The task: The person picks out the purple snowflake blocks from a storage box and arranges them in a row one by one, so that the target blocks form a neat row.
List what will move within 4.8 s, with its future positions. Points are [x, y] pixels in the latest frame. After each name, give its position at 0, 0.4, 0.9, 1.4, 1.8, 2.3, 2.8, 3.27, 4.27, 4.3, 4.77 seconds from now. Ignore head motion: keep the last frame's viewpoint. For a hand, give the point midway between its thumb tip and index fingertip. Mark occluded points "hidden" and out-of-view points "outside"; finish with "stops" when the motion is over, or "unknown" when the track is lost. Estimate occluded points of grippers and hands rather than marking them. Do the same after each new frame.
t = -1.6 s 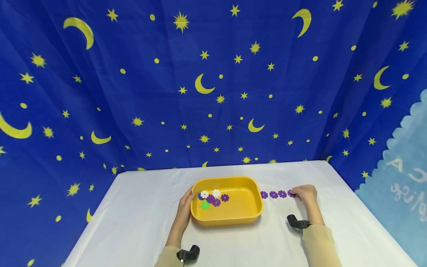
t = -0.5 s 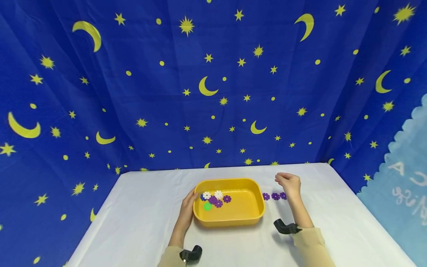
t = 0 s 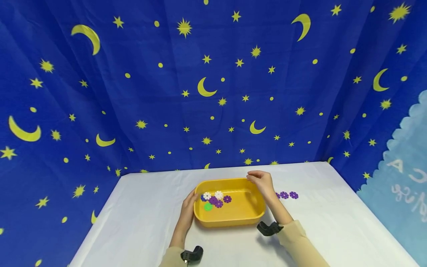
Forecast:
purple snowflake block: [228, 200] [228, 200] [228, 200] [227, 199] [226, 199] [226, 196] [230, 191] [248, 178] [278, 182] [279, 182] [291, 183]
right hand: [247, 175] [231, 183] [223, 191] [224, 199] [223, 201] [222, 199] [227, 191] [245, 178] [275, 179] [276, 179] [288, 181]

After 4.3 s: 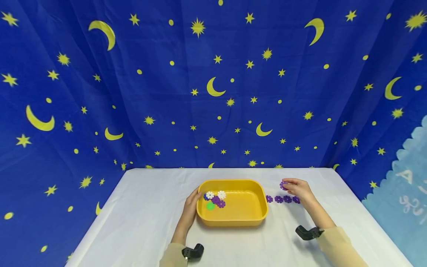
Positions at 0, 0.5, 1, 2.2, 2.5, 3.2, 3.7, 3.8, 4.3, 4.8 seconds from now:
purple snowflake block: [284, 185] [296, 187] [304, 194] [306, 201] stops
right hand: [281, 183] [293, 185] [302, 193] [295, 187] [287, 184] [262, 182] [241, 186] [236, 187] [222, 192] [220, 202]

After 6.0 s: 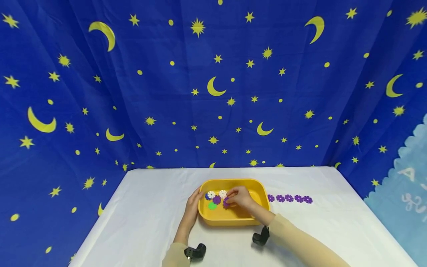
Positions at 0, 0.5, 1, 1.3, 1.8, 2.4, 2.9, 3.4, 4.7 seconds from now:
purple snowflake block: [227, 202] [237, 196] [250, 192] [259, 190] [279, 187] [298, 188] [310, 191] [314, 196] hidden
right hand: [225, 199] [236, 192] [249, 188] [258, 186] [278, 183] [297, 184] [309, 189] [313, 193] [300, 186]

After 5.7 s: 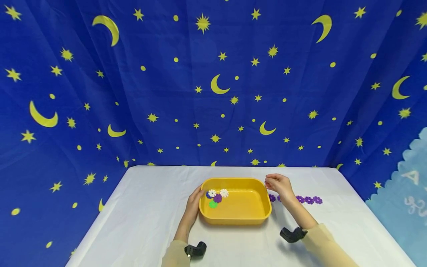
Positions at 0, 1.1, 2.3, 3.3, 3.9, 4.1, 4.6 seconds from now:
purple snowflake block: [218, 198] [218, 198] [217, 197] [220, 194] [232, 190] [237, 188] [256, 184]
right hand: [265, 178] [234, 182] [216, 196] [220, 193] [232, 188] [238, 185] [257, 180]

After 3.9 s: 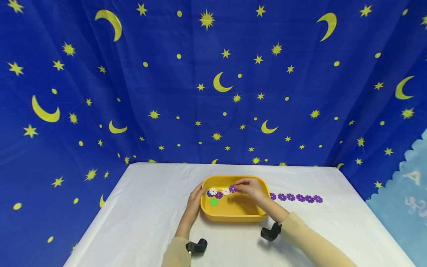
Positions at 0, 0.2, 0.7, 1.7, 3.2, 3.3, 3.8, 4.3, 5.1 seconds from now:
purple snowflake block: [233, 188] [239, 186] [257, 182] [288, 187] [322, 197] [323, 197] [327, 198] stops
right hand: [234, 186] [240, 184] [258, 179] [288, 184] [325, 197] [325, 198] [329, 200] [327, 197] [297, 183]

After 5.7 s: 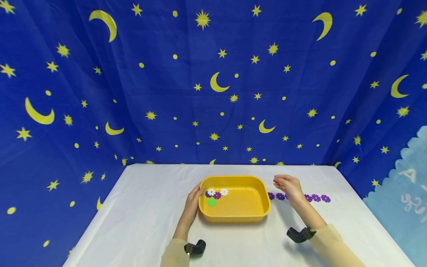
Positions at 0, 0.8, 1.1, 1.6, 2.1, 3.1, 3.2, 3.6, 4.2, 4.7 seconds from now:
purple snowflake block: [218, 195] [218, 195] [218, 195] [218, 195] [218, 195] [222, 192] [222, 193] [223, 191] [242, 183] [258, 182]
right hand: [273, 177] [241, 179] [232, 181] [220, 187] [215, 193] [218, 195] [219, 193] [222, 187] [242, 180] [259, 179]

